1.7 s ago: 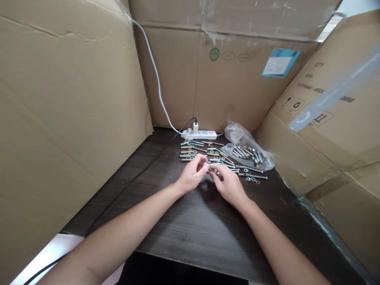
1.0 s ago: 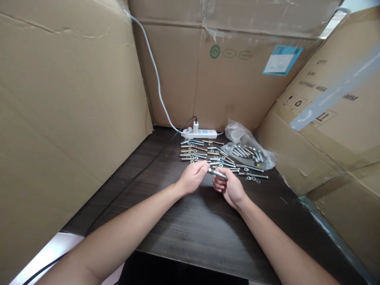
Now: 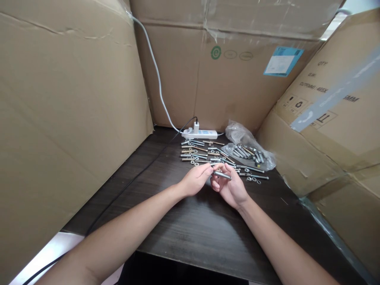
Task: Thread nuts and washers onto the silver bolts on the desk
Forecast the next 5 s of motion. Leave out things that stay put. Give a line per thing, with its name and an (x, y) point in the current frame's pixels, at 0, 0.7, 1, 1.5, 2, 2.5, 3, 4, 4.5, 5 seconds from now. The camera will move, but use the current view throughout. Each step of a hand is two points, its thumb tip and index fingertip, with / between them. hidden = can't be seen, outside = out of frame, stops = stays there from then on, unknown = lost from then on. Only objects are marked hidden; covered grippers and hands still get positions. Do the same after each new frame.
right hand: (225, 165)/(216, 170) (223, 165)/(217, 170) (223, 166)/(217, 171) (227, 161)/(221, 174) (228, 162)/(219, 172) (233, 162)/(221, 175) (235, 163)/(222, 177) (227, 162)/(219, 170) stops

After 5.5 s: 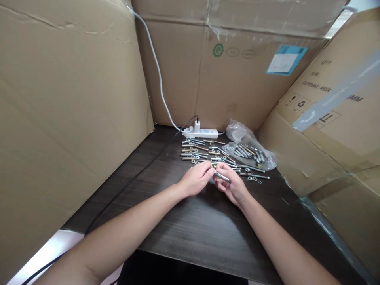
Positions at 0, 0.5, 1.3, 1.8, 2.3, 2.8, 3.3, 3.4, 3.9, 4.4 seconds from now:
short silver bolt with nut: (222, 177) (222, 178) (221, 177) (221, 177) (221, 177) (221, 177) (221, 177) (221, 177) (217, 173) (225, 160)
left hand: (213, 170)/(212, 176) (215, 173)/(213, 177) (214, 170)/(212, 175) (213, 171)/(212, 175) (214, 170)/(213, 176) (216, 172)/(212, 180) (216, 172)/(213, 178) (216, 173)/(215, 176) (212, 170)/(211, 169) (208, 165)/(208, 166)
right hand: (219, 169)/(219, 172) (216, 172)/(218, 173) (216, 172)/(219, 172) (216, 172)/(218, 174) (216, 171)/(218, 173) (217, 171)/(219, 174) (216, 171)/(218, 174) (216, 171)/(219, 174) (217, 171)/(218, 174) (229, 164)/(228, 164)

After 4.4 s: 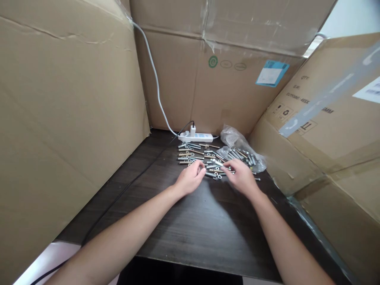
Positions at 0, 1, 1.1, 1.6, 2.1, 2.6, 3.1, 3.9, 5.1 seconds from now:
silver bolt with sleeve: (248, 178) (248, 178) (248, 178) (246, 176) (237, 175) (232, 163) (210, 174) stops
left hand: (205, 169)/(205, 170) (202, 178)/(204, 178) (202, 178)/(204, 179) (204, 179)/(205, 180) (204, 179)/(206, 181) (208, 178)/(209, 177) (212, 183)/(214, 186) (211, 184)/(211, 187) (214, 184)/(201, 191)
right hand: (224, 168)/(224, 168) (254, 173)/(252, 173) (257, 179)/(254, 177) (252, 178)/(251, 178) (241, 177)/(240, 177) (229, 172)/(230, 172) (208, 180)/(208, 178) (209, 182)/(210, 182) (253, 184)/(253, 185)

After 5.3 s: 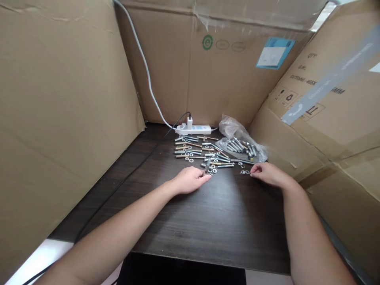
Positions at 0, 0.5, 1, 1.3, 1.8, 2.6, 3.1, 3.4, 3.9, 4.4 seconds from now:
silver bolt with sleeve: (207, 168) (207, 169) (208, 172) (209, 174) (209, 172) (212, 176) (209, 175) (208, 170) (209, 168) (209, 165)
thin metal lock washer: (251, 174) (247, 170) (231, 158) (211, 162) (212, 162) (213, 162) (209, 167) (209, 168) hidden hidden
flat silver washer: (248, 172) (246, 172) (231, 160) (212, 163) (213, 164) hidden hidden hidden hidden hidden
left hand: (212, 177)/(198, 185) (211, 177)/(199, 186) (212, 179)/(200, 186) (213, 183)/(201, 188) (212, 180)/(201, 187) (212, 184)/(201, 188) (212, 180)/(201, 186) (207, 175)/(210, 176) (211, 167)/(215, 166) (210, 166)/(212, 166)
right hand: (252, 175)/(252, 176) (248, 173)/(247, 173) (232, 158)/(231, 160) (218, 166)/(211, 163) (219, 169)/(210, 162) (218, 164)/(213, 165) (212, 169)/(209, 168) (211, 171)/(208, 168) (212, 171)/(208, 164) (235, 166)/(234, 160)

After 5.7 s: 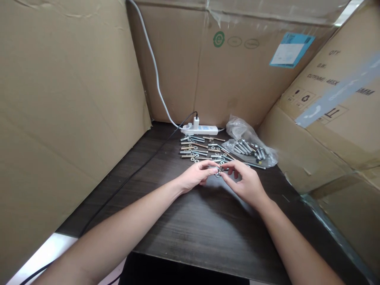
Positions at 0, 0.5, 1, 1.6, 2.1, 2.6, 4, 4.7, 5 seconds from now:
left hand: (219, 170)/(220, 170) (219, 174)/(222, 171) (218, 175)/(223, 171) (217, 167)/(218, 171) (220, 171)/(213, 180) (217, 169)/(211, 175) (220, 173)/(213, 180) stops
right hand: (224, 174)/(223, 170) (222, 172)/(223, 179) (224, 165)/(224, 182) (226, 169)/(228, 181) (220, 175)/(219, 180) (222, 178)/(219, 171) (237, 190)/(229, 195) unknown

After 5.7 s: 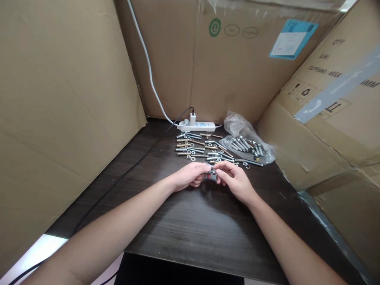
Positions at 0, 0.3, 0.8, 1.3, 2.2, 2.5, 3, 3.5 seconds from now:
left hand: (212, 167)/(209, 177) (212, 167)/(208, 177) (214, 171)/(210, 178) (215, 172)/(210, 179) (217, 173)/(210, 179) (216, 173)/(209, 178) (218, 176)/(212, 177) (217, 181)/(214, 178)
right hand: (217, 171)/(215, 170) (216, 174)/(214, 170) (214, 175)/(215, 179) (216, 175)/(217, 178) (218, 172)/(216, 181) (216, 174)/(217, 182) (217, 173)/(219, 178) (217, 170)/(221, 185)

